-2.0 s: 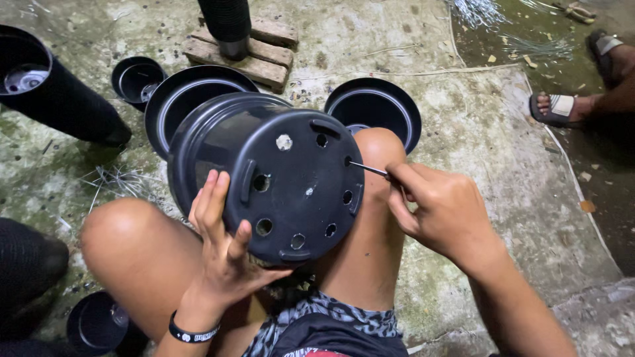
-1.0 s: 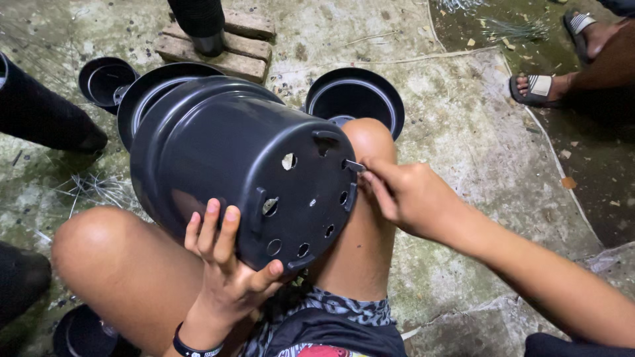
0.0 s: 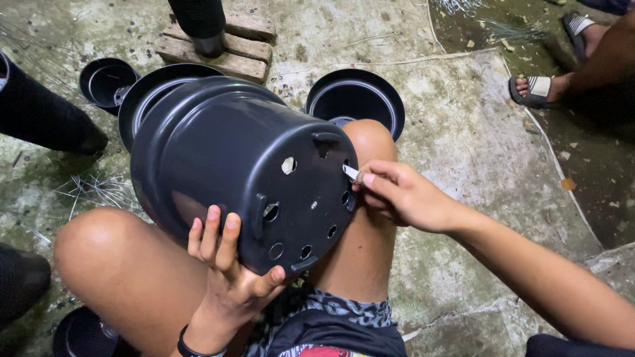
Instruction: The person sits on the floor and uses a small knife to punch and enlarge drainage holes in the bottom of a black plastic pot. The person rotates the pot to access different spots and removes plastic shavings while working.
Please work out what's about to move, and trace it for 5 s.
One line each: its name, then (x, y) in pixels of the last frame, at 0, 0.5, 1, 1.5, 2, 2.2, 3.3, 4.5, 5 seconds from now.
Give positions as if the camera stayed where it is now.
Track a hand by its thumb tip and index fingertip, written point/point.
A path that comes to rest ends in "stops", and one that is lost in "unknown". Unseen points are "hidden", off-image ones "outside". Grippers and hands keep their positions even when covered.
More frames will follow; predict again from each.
small knife: (357, 177) (359, 168) (357, 162) (360, 159) (353, 151) (355, 156) (360, 162) (367, 172) (361, 172)
left hand: (293, 262)/(281, 265) (286, 271)/(283, 266) (288, 262)/(292, 257) (292, 263)/(290, 257) (284, 269)/(283, 249) (290, 267)/(280, 250) (297, 266)/(290, 256) (296, 268)/(305, 269) (297, 265)/(295, 256)
right hand: (363, 179)/(359, 194) (365, 169)/(366, 191) (364, 157)/(370, 180) (369, 160)/(375, 172) (369, 167)/(385, 146) (370, 172)/(384, 156) (372, 175)/(370, 168) (375, 177)/(366, 182) (382, 191)/(371, 168)

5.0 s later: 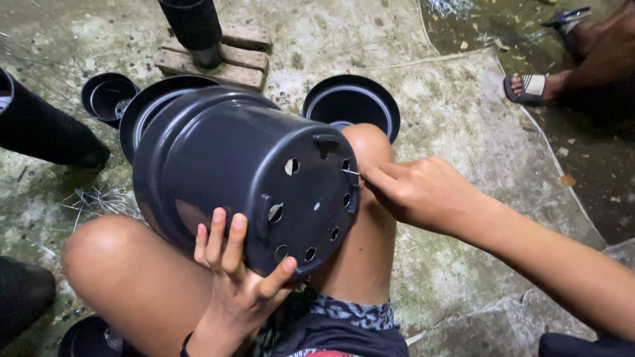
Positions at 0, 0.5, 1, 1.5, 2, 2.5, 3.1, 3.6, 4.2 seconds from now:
black plastic pot: (246, 181) (253, 196) (260, 205) (254, 205) (205, 189) (177, 208) (158, 114) (160, 114) (159, 137)
small knife: (356, 174) (388, 159) (325, 159) (326, 167) (406, 199) (360, 214) (277, 200) (211, 189) (283, 151)
left hand: (295, 268)/(292, 258) (288, 269)/(217, 217) (297, 271)/(229, 215) (292, 271)/(218, 216) (242, 262)/(176, 212) (204, 295)/(104, 256) (143, 261)/(66, 251) (276, 293)/(278, 281) (320, 205)/(328, 188)
right hand: (377, 192)/(366, 169) (377, 183)/(380, 173) (334, 169)/(330, 152) (331, 171)/(331, 165) (387, 189)/(373, 180) (346, 209)/(326, 205) (237, 145)/(225, 121) (219, 170)/(199, 167) (288, 149)/(276, 135)

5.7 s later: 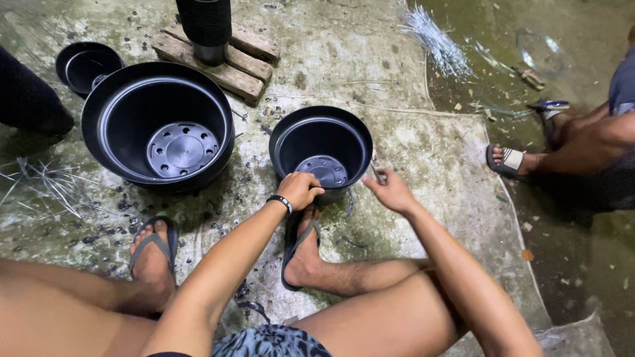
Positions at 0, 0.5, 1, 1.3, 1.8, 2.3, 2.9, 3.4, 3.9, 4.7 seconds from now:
small knife: (377, 176) (352, 181) (347, 177) (353, 177) (356, 180) (368, 177) (349, 193) (343, 205) (363, 202) (389, 183)
black plastic pot: (320, 152) (305, 156) (300, 155) (303, 152) (304, 153) (312, 151) (282, 183) (273, 187) (286, 191) (297, 173)
left hand: (324, 190)/(321, 188) (328, 186)/(323, 186) (327, 182)/(324, 180) (332, 182)/(328, 185) (335, 186)/(330, 188) (341, 188)/(342, 186) (325, 205)/(321, 214) (317, 218)/(314, 224) (330, 212)/(325, 221) (295, 171)/(294, 184)
right hand: (362, 176)/(376, 169) (328, 180)/(340, 177) (329, 178)/(331, 184) (337, 174)/(336, 181) (340, 180)/(337, 190) (351, 178)/(348, 186) (333, 195)/(330, 207) (329, 207)/(325, 207) (346, 205)/(347, 207) (370, 179)/(370, 180)

